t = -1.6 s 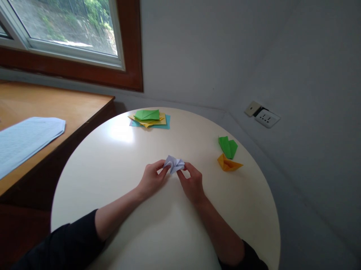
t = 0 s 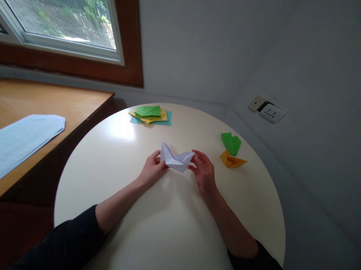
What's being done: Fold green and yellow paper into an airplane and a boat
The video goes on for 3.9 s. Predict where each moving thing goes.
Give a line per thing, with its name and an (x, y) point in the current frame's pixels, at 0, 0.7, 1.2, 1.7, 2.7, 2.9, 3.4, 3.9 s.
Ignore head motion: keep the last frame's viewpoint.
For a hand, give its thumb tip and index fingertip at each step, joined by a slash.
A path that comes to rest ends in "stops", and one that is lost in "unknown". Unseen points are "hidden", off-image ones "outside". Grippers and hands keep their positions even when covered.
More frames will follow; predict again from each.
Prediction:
white folded origami paper: (177, 160) (175, 161) (174, 162) (174, 163) (176, 162) (176, 162) (172, 166) (168, 167)
left hand: (172, 159)/(170, 157) (173, 160)/(171, 159) (170, 156)/(166, 154) (168, 158)/(165, 148) (176, 162)/(170, 158) (175, 162)/(168, 157) (175, 165)/(166, 161) (169, 160)/(169, 162)
right hand: (194, 158)/(192, 152) (190, 164)/(188, 162) (183, 178)/(183, 164) (184, 170)/(182, 169) (185, 163)/(191, 158) (183, 164)/(191, 156) (179, 167)/(180, 165) (178, 171)/(177, 169)

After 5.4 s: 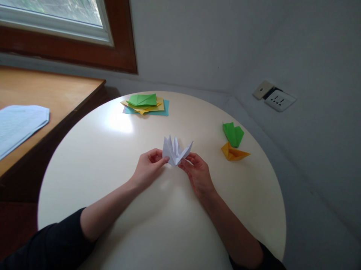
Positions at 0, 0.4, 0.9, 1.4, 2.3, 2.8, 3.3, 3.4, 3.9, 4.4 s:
white folded origami paper: (175, 153) (174, 151) (175, 149) (174, 150) (173, 151) (178, 149) (173, 148) (171, 150) (168, 154) (172, 156)
left hand: (172, 157)/(168, 158) (169, 154)/(163, 153) (169, 154)/(163, 152) (168, 156)/(166, 148) (164, 153)/(168, 151) (164, 157)/(170, 155) (164, 149)/(156, 150) (165, 149)/(161, 147) (169, 158)/(163, 147) (174, 161)/(167, 151)
right hand: (181, 159)/(184, 156) (187, 157)/(188, 154) (183, 158)/(183, 154) (184, 162)/(180, 157) (179, 165)/(181, 148) (182, 164)/(185, 156) (183, 166)/(181, 158) (183, 167)/(180, 159) (182, 165)/(184, 155) (177, 163)/(176, 161)

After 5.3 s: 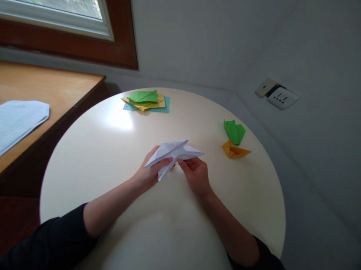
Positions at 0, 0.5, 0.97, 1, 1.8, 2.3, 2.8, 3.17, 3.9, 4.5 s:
left hand: (173, 159)/(170, 150) (176, 158)/(174, 154) (178, 164)/(167, 149) (178, 164)/(167, 148) (174, 159)/(163, 144) unknown
right hand: (178, 160)/(178, 157) (180, 159)/(181, 159) (174, 161)/(178, 155) (174, 161)/(177, 155) (175, 162)/(180, 157) (176, 165)/(178, 160) (176, 162)/(178, 161) (177, 167)/(177, 163) (177, 162)/(178, 167) (178, 161)/(180, 167)

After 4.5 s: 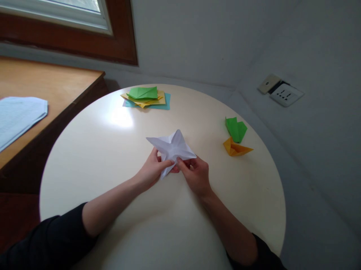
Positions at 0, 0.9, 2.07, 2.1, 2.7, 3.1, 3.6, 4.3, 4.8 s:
white folded origami paper: (172, 150) (171, 150) (177, 146) (177, 146) (183, 149) (183, 149) (181, 147) (180, 149) (179, 150)
left hand: (179, 162)/(170, 148) (181, 163)/(171, 148) (169, 150)/(173, 145) (170, 149)/(173, 145) (175, 160)/(179, 154) (172, 156)/(175, 157) (170, 152)/(172, 155) (173, 149)/(172, 149) (176, 152)/(168, 155)
right hand: (178, 159)/(181, 164) (178, 162)/(184, 169) (184, 152)/(188, 166) (184, 152)/(188, 166) (188, 150)/(191, 160) (187, 151)/(189, 161) (195, 148)/(198, 145) (186, 152)/(190, 147) (183, 154)/(187, 151)

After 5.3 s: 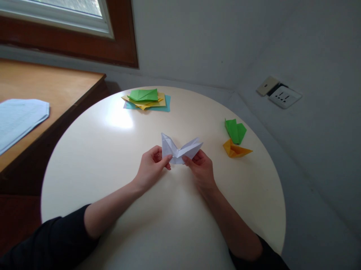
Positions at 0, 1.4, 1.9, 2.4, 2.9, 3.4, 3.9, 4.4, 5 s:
left hand: (175, 154)/(167, 158) (173, 154)/(168, 155) (174, 156)/(172, 155) (173, 154)/(170, 155) (171, 155)/(169, 142) (176, 161)/(180, 152) (175, 159)/(179, 152) (172, 157)/(174, 147) (174, 159)/(177, 153)
right hand: (183, 155)/(187, 152) (189, 154)/(188, 151) (175, 165)/(181, 159) (177, 169)/(182, 152) (179, 167)/(183, 147) (183, 165)/(185, 143) (183, 161)/(186, 142) (184, 159)/(195, 146) (182, 163)/(190, 150)

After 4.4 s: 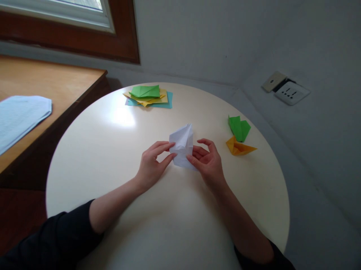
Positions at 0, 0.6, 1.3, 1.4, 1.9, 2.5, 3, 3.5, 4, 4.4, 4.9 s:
white folded origami paper: (182, 147) (183, 149) (184, 151) (184, 151) (184, 149) (184, 149) (176, 138) (173, 144) (179, 149) (175, 156) (176, 154)
left hand: (175, 154)/(177, 144) (176, 156)/(180, 149) (177, 158)/(180, 153) (177, 157)/(179, 155) (174, 153)/(177, 154) (171, 148)/(172, 149) (168, 143)/(166, 145) (180, 154)/(175, 147) (184, 159)/(184, 157) (179, 151)/(176, 151) (178, 149)/(173, 150)
right hand: (187, 155)/(198, 143) (185, 160)/(194, 146) (181, 163)/(185, 156) (180, 164)/(186, 158) (186, 160)/(186, 155) (196, 152)/(204, 139) (196, 163)/(198, 168) (182, 162)/(179, 152) (182, 157)/(180, 157) (174, 164)/(177, 167) (178, 159)/(181, 150)

